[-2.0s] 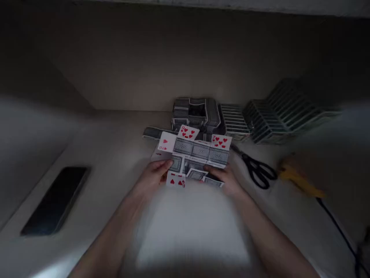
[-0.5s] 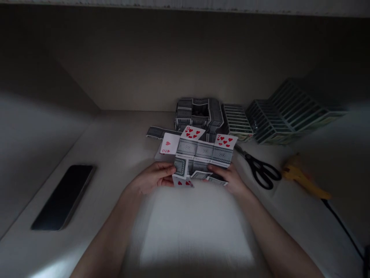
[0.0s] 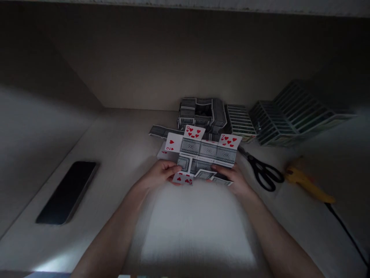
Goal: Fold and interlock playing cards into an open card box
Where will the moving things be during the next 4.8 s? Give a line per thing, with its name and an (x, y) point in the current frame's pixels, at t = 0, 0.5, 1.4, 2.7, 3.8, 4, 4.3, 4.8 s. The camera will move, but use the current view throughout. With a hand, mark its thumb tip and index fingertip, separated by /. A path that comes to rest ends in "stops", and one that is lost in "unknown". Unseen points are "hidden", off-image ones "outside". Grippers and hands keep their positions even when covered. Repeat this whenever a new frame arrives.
interlocked playing card box: (202, 157) (203, 156) (201, 161) (203, 158) (199, 175) (200, 178) (199, 180) (197, 173)
left hand: (184, 168)/(181, 176) (183, 170)/(185, 170) (184, 163)/(185, 165) (178, 157)/(183, 158) (174, 162)/(184, 152) (179, 163)/(188, 161) (173, 168)/(187, 161) (171, 151)/(185, 156)
right hand: (215, 168)/(212, 158) (215, 171)/(213, 159) (213, 170)/(209, 161) (213, 175)/(210, 161) (210, 175)/(202, 169) (210, 177)/(202, 170) (209, 178)/(201, 168) (209, 174)/(201, 166)

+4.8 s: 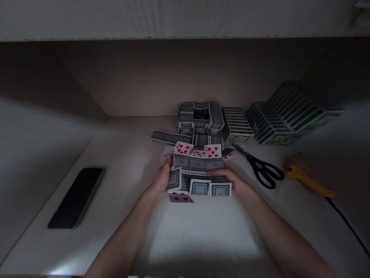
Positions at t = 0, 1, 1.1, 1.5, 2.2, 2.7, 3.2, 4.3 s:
left hand: (173, 154)/(186, 158) (178, 162)/(180, 158) (176, 160)/(178, 155) (175, 161)/(182, 161) (178, 160)/(181, 163) (179, 165)/(181, 165) unknown

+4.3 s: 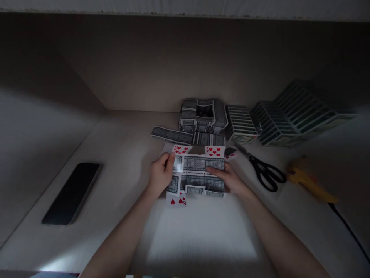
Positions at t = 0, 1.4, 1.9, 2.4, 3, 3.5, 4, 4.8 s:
interlocked playing card box: (197, 174) hidden (174, 174) (176, 176) (175, 180) (175, 184) (178, 182) (178, 183)
two of hearts card: hidden (176, 163) hidden hidden (216, 162) (216, 173) (215, 176) (211, 176)
right hand: (209, 170)/(205, 165) (189, 177)/(188, 163) unknown

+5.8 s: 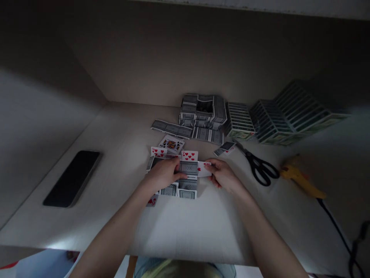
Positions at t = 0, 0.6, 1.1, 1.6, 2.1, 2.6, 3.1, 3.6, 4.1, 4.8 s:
king of clubs card: (172, 144) (172, 144) (172, 144) (169, 145) (173, 135) (212, 175) (211, 185) (211, 191) (209, 191) (206, 187)
left hand: (187, 177)/(179, 171) (188, 176)/(179, 171) (186, 177)/(178, 172) (186, 177)/(178, 173) (185, 177)/(177, 172) (187, 179)/(177, 173) (186, 182)/(177, 173) (188, 177)/(178, 173) (190, 184)/(178, 174) (184, 186)/(176, 174)
right hand: (205, 165)/(203, 165) (200, 165)/(201, 166) (198, 145)/(198, 147) (175, 146)/(183, 145) (182, 136)/(184, 138) (220, 172)/(218, 169) (217, 179)/(215, 178) (215, 182)/(212, 183) (212, 181)/(213, 183) (210, 187)/(213, 191)

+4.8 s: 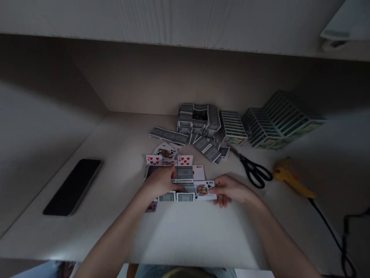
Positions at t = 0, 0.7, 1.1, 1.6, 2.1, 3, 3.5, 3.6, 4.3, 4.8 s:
interlocked playing card box: (171, 180) (167, 177) (168, 177) (169, 177) (173, 173) stops
king of clubs card: (204, 190) (198, 184) (200, 184) (201, 184) (205, 177) (206, 174) (204, 181) stops
left hand: (183, 190)/(175, 179) (178, 186)/(172, 178) (178, 186)/(173, 178) (179, 186)/(174, 178) (178, 189)/(181, 176) (189, 186)/(188, 165) (185, 185)/(190, 166) (185, 184)/(190, 166) (187, 184)/(193, 168) unknown
right hand: (207, 190)/(211, 194) (200, 182)/(203, 186) (202, 182)/(206, 187) (203, 179)/(208, 185) (208, 172)/(211, 175) (209, 173)/(211, 178) (206, 181)/(206, 185) (207, 181)/(206, 184) (202, 181)/(205, 187) (203, 180)/(209, 189)

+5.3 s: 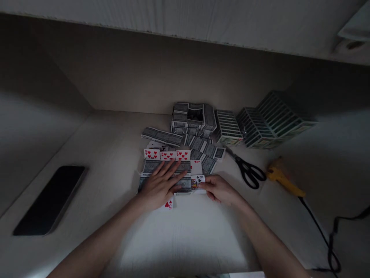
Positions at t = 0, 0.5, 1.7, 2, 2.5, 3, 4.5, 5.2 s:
interlocked playing card box: (166, 176) (165, 176) (166, 178) (167, 184) (172, 195) (177, 204) (178, 207) (178, 210)
two of hearts card: (196, 167) (196, 167) (196, 167) (188, 162) (184, 165) (167, 172) (166, 173) (172, 171)
king of clubs card: (197, 184) (197, 183) (196, 183) (197, 175) (196, 170) (183, 170) (183, 180) hidden
left hand: (180, 187)/(187, 171) (180, 186)/(188, 172) (184, 190)/(188, 171) (186, 201)/(188, 181) (187, 208)/(199, 207) (189, 216)/(192, 187) (184, 220)/(190, 199) (182, 233)/(187, 186)
right hand: (198, 185)/(201, 191) (197, 183)/(204, 192) (196, 180)/(198, 188) (199, 173)/(196, 176) (198, 172)/(194, 172) (186, 169)/(183, 171) (186, 185)/(180, 182) (190, 187)/(183, 182)

